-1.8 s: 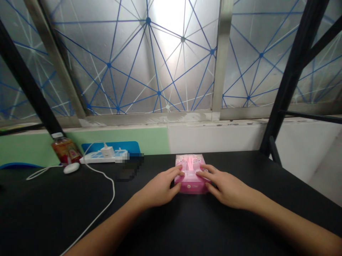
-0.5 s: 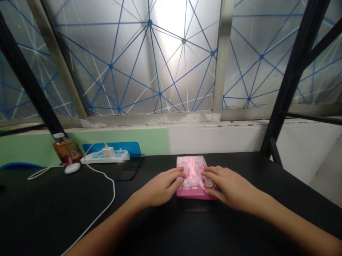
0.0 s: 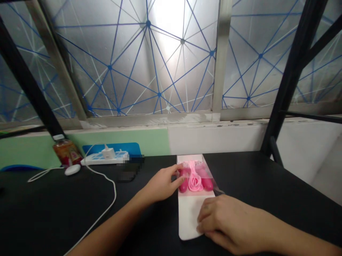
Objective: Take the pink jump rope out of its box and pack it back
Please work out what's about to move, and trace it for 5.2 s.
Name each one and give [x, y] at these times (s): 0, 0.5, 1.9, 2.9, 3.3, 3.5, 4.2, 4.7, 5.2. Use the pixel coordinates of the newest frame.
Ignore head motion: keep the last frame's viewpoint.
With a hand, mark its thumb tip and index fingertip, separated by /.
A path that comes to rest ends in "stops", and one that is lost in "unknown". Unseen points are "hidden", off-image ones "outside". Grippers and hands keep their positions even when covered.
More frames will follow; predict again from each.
clear plastic box: [193, 170] [190, 163] [187, 163] [190, 161] [189, 164] [190, 167] stops
pink jump rope: [195, 178] [194, 204] [195, 209] [196, 203] [195, 201] [194, 195] [189, 180] [194, 179] [191, 172]
pink and white cardboard insert: [196, 198] [198, 223] [198, 229] [200, 226] [200, 225] [200, 216] [193, 200] [195, 202] [192, 191]
left hand: [184, 178]/[187, 169] [181, 166]/[182, 162] [180, 199]/[180, 191] [178, 175]/[181, 168] [177, 176]/[180, 172] [176, 179]/[181, 177] [175, 181]/[184, 170] [177, 181]/[185, 176] [176, 182]/[183, 178]
right hand: [212, 239]/[207, 249] [210, 238]/[207, 244] [201, 195]/[199, 188] [199, 253]/[186, 218] [195, 242]/[185, 212] [193, 224]/[185, 200] [188, 214]/[180, 200] outside/[195, 232] [202, 239]/[188, 212]

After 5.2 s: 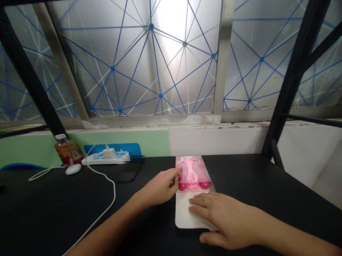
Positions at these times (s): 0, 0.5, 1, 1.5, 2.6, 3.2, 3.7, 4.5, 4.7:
pink and white cardboard insert: [193, 194] [194, 189] [191, 183] [192, 183] [192, 183] [192, 183] [192, 184] stops
left hand: [178, 184]/[184, 181] [184, 192]/[186, 180] [180, 189]/[185, 181] [178, 190]/[184, 183] [183, 193]/[184, 184] [184, 189]/[187, 180] [181, 190]/[187, 183] [185, 190]/[190, 183] [185, 189]/[190, 182]
right hand: [203, 240]/[190, 214] [206, 195]/[201, 176] [209, 190]/[205, 182] [211, 191]/[205, 182] [207, 188]/[200, 183] [207, 190]/[199, 182] [208, 190]/[198, 181] [208, 187]/[203, 183] [209, 187]/[203, 184]

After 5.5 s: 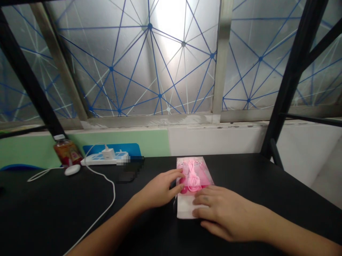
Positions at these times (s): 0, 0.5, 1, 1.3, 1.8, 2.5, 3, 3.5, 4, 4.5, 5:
clear plastic box: [193, 174] [193, 162] [192, 160] [192, 161] [192, 161] [192, 161] [192, 161] [192, 161] [191, 162] [195, 169] [196, 168]
pink jump rope: [193, 177] [200, 194] [202, 201] [203, 204] [201, 204] [200, 206] [198, 205] [198, 197] [199, 200] [197, 180] [198, 178]
pink and white cardboard insert: [194, 193] [200, 214] [202, 222] [203, 226] [203, 226] [203, 226] [203, 226] [203, 216] [202, 221] [200, 198] [199, 198]
left hand: [184, 187]/[188, 178] [185, 169]/[186, 165] [184, 168]/[184, 160] [188, 181]/[186, 177] [189, 196]/[187, 186] [188, 195]/[187, 186] [188, 194]/[188, 184] [183, 173]/[185, 164] [182, 174]/[184, 169] [182, 181]/[191, 175] [180, 182]/[190, 177]
right hand: [206, 229]/[193, 217] outside unknown

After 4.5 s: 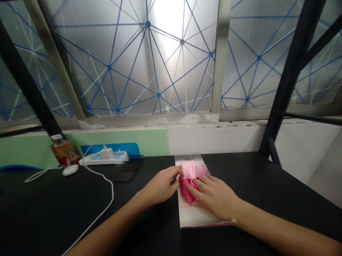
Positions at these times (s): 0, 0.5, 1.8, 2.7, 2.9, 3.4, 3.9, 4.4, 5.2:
pink jump rope: [193, 181] [194, 179] [188, 169] stops
pink and white cardboard insert: [196, 198] [195, 199] [189, 182] stops
left hand: [178, 182]/[187, 176] [176, 183]/[187, 178] [175, 187]/[180, 182] [177, 187]/[182, 183] [177, 187]/[182, 183] [178, 188]/[182, 183] [179, 188]/[183, 182] [178, 189]/[184, 182] [181, 188]/[185, 179]
right hand: [192, 204]/[187, 189] outside/[189, 225] [208, 187]/[203, 179] [205, 207]/[201, 195] [206, 209]/[202, 194] [204, 189]/[199, 186] [205, 187]/[199, 179] [206, 189]/[196, 180] [204, 184]/[200, 182]

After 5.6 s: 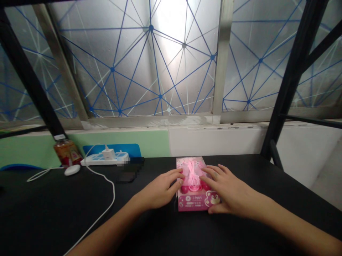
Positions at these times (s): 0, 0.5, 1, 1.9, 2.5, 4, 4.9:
clear plastic box: [192, 174] [192, 167] [195, 161] [189, 162] [189, 162] [188, 164] [192, 169]
pink jump rope: [193, 177] [196, 182] [205, 202] [199, 206] [197, 204] [193, 196] [194, 178]
pink and white cardboard insert: [194, 191] [197, 203] [207, 222] [200, 225] [200, 225] [198, 216] [196, 197]
left hand: [183, 183]/[188, 178] [183, 177]/[187, 171] [185, 168]/[187, 163] [184, 197]/[183, 188] [184, 195]/[184, 186] [176, 176]/[181, 173] [177, 182]/[185, 180]
right hand: [210, 212]/[198, 180] [213, 248]/outside outside [207, 194]/[202, 187] [197, 208]/[193, 192] [192, 228]/[183, 205] [199, 253]/[187, 221]

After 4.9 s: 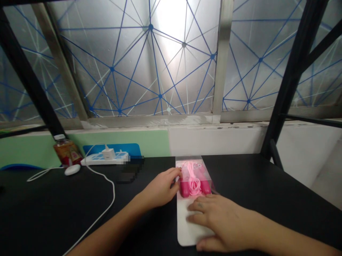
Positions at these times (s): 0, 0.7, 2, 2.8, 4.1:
pink jump rope: [194, 180] [191, 174] [190, 171] stops
pink and white cardboard insert: [196, 199] [194, 190] [191, 182] stops
right hand: [199, 255]/[187, 224] [206, 196]/[200, 175] [209, 193]/[203, 194] [207, 207]/[200, 195] [207, 187]/[198, 179]

